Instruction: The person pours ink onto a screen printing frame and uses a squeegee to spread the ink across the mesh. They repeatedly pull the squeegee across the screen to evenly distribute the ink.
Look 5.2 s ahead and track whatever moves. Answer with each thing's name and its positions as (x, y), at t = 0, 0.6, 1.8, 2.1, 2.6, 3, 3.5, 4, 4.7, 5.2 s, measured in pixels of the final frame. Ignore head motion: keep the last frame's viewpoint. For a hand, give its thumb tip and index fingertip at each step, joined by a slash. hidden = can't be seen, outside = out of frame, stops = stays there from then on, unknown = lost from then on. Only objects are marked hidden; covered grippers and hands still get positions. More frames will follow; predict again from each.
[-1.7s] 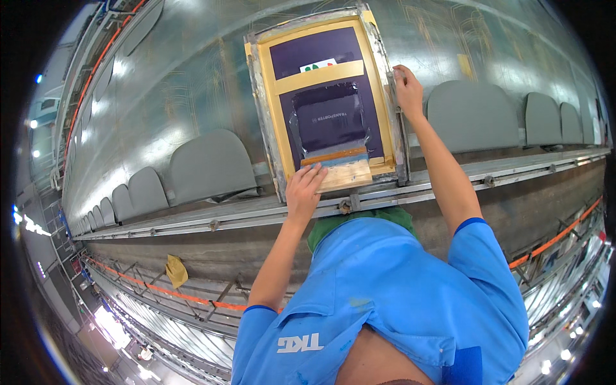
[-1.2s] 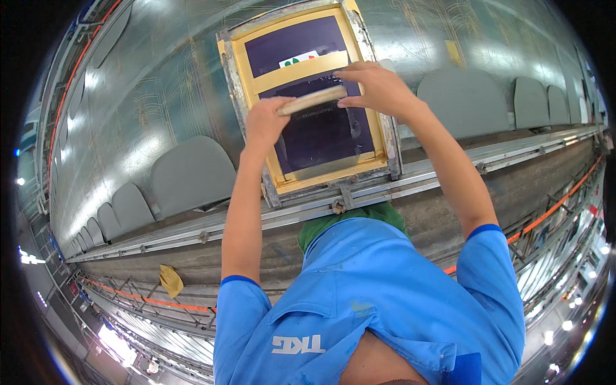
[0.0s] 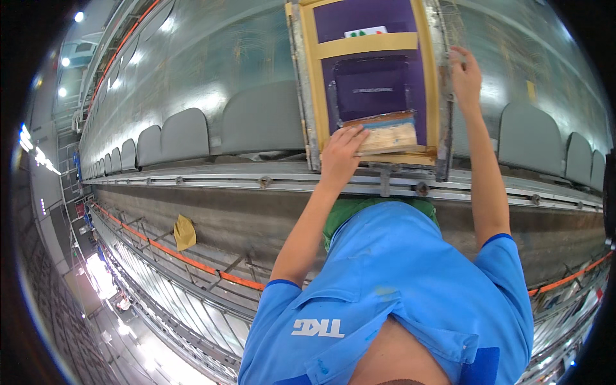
screen printing frame with purple mesh and yellow tape: (371, 72) (278, 87) (284, 89) (284, 89) (219, 100) (196, 105) (191, 108) (191, 108) (206, 102) (169, 115)
wooden squeegee: (380, 135) (276, 141) (278, 133) (281, 133) (221, 144) (195, 148) (188, 138) (189, 126) (189, 148) (159, 152)
left hand: (355, 152)/(366, 131) (257, 156)/(263, 139) (261, 140)/(269, 128) (262, 146)/(269, 130) (207, 160)/(210, 144) (183, 159)/(185, 147) (180, 146)/(182, 135) (181, 132)/(184, 124) (184, 159)/(182, 146) (156, 161)/(154, 151)
right hand: (452, 56)/(452, 49) (336, 64)/(340, 58) (296, 144)/(297, 124) (345, 62)/(349, 60) (252, 70)/(258, 67) (222, 85)/(225, 82) (222, 88)/(229, 77) (201, 133)/(197, 121) (224, 72)/(232, 68) (176, 96)/(182, 93)

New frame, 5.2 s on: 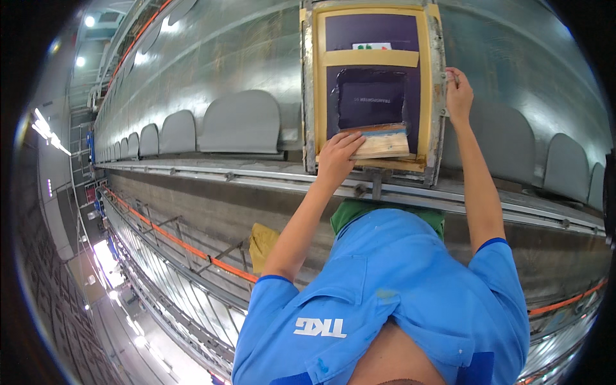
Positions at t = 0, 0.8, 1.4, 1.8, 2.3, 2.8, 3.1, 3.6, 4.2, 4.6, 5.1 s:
screen printing frame with purple mesh and yellow tape: (372, 85) (368, 87) (368, 87) (376, 88) (298, 73) (295, 79) (301, 80) (296, 86) (285, 83) (285, 83) (250, 82)
wooden squeegee: (375, 142) (370, 103) (371, 140) (378, 137) (316, 130) (288, 131) (288, 135) (282, 136) (283, 106) (286, 130) (246, 133)
left hand: (352, 155)/(362, 137) (342, 109)/(353, 96) (349, 145)/(360, 133) (358, 150)/(366, 131) (298, 150)/(300, 128) (269, 144)/(275, 126) (268, 148)/(274, 131) (264, 149)/(272, 131) (267, 116)/(275, 100) (267, 141)/(275, 125) (233, 147)/(236, 129)
right hand: (448, 72)/(446, 71) (412, 90)/(414, 72) (408, 145)/(412, 127) (449, 73)/(447, 71) (365, 28)/(362, 29) (361, 52)/(361, 53) (370, 53)/(370, 54) (362, 58)/(366, 58) (307, 118)/(301, 102) (359, 59)/(369, 57) (302, 41)/(311, 38)

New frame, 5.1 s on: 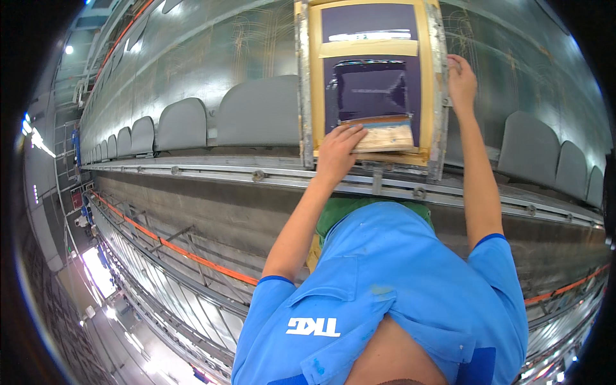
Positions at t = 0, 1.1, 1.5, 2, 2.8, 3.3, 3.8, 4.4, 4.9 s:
screen printing frame with purple mesh and yellow tape: (371, 77) (276, 83) (276, 83) (276, 83) (246, 76) (248, 75) (228, 73) stops
wooden squeegee: (377, 136) (277, 117) (277, 85) (277, 126) (240, 122) (235, 139) (232, 78) (238, 116) (227, 118)
left hand: (352, 149)/(365, 129) (257, 129)/(266, 113) (260, 92)/(268, 79) (261, 134)/(267, 121) (227, 136)/(230, 119) (221, 151)/(225, 134) (218, 90)/(226, 75) (223, 126)/(228, 112) (215, 131)/(216, 114)
right hand: (450, 59)/(450, 58) (335, 63)/(345, 59) (297, 91)/(296, 79) (344, 67)/(351, 61) (308, 42)/(312, 40) (308, 43)/(313, 40) (253, 66)/(256, 51) (270, 87)/(281, 70) (288, 23)/(295, 22)

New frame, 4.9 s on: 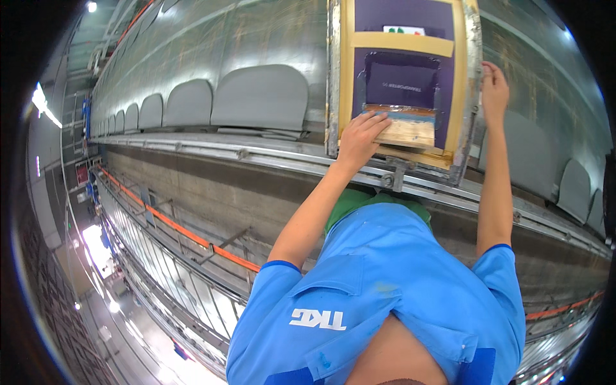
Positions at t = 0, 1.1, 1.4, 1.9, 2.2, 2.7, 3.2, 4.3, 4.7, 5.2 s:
screen printing frame with purple mesh and yellow tape: (401, 72) (296, 70) (286, 70) (289, 74) (277, 70) (277, 70) (295, 70) (214, 81) (200, 80) (200, 80)
wooden squeegee: (400, 129) (272, 107) (267, 109) (270, 133) (277, 79) (275, 109) (277, 116) (201, 129) (200, 81) (202, 112)
left hand: (374, 136)/(388, 120) (257, 123)/(259, 106) (251, 123)/(254, 107) (254, 139)/(263, 126) (255, 86)/(264, 76) (260, 111)/(267, 104) (264, 128)/(268, 112) (190, 137)/(193, 126) (193, 89)/(198, 80) (194, 119)/(199, 108)
right hand: (485, 68)/(481, 64) (362, 50)/(363, 48) (347, 49)/(349, 47) (347, 55)/(350, 52) (303, 58)/(309, 43) (293, 122)/(295, 107) (354, 44)/(358, 43) (244, 56)/(249, 53) (204, 78)/(211, 68) (209, 118)/(212, 105)

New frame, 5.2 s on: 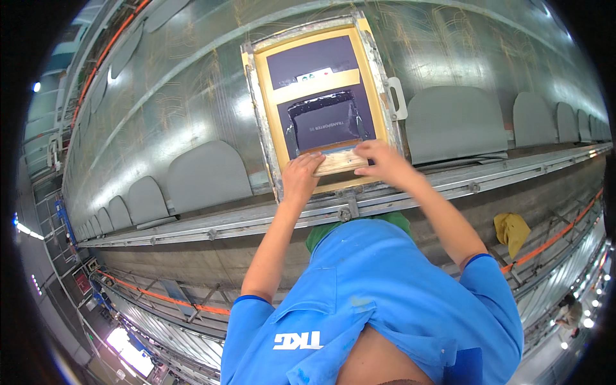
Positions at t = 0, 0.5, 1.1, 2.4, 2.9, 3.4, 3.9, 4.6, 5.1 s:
screen printing frame with purple mesh and yellow tape: (320, 109) (322, 105) (233, 132) (231, 133) (237, 130) (169, 157) (167, 162) (160, 167) (160, 167)
wooden squeegee: (335, 160) (336, 167) (246, 185) (243, 179) (246, 184) (181, 200) (163, 197) (156, 176) (171, 198)
left hand: (313, 172)/(322, 154) (317, 184)/(323, 164) (234, 201)/(236, 184) (230, 188)/(234, 175) (235, 199)/(235, 182) (177, 215)/(172, 201) (159, 212)/(155, 200) (152, 184)/(153, 173) (165, 205)/(165, 195)
right hand: (362, 166)/(357, 148) (395, 68)/(394, 65) (286, 94)/(289, 89) (264, 182)/(259, 166) (285, 81)/(289, 75) (189, 126)/(193, 120) (186, 135)/(189, 129) (165, 164)/(165, 153) (183, 204)/(179, 194)

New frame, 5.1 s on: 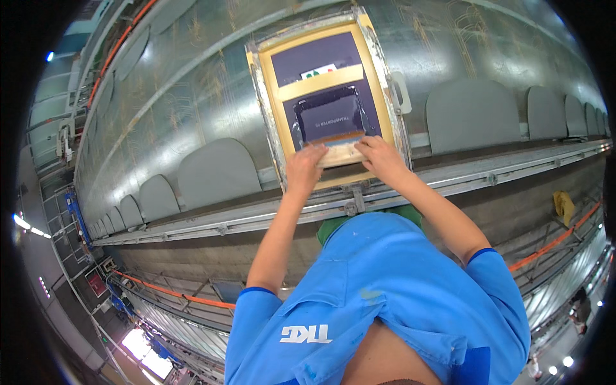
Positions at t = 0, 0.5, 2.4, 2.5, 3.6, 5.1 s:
screen printing frame with purple mesh and yellow tape: (324, 104) (328, 102) (224, 142) (224, 142) (163, 170) (162, 176)
wooden squeegee: (338, 153) (341, 153) (236, 185) (237, 186) (177, 205) (174, 203)
left hand: (318, 164)/(326, 148) (322, 172)/(328, 152) (223, 191)/(227, 178) (224, 194)/(228, 181) (175, 217)/(171, 205) (170, 210)/(168, 201)
right hand: (362, 161)/(357, 147) (395, 60)/(394, 55) (252, 187)/(247, 174) (252, 189)/(248, 175) (182, 141)/(186, 136) (187, 160)/(192, 151)

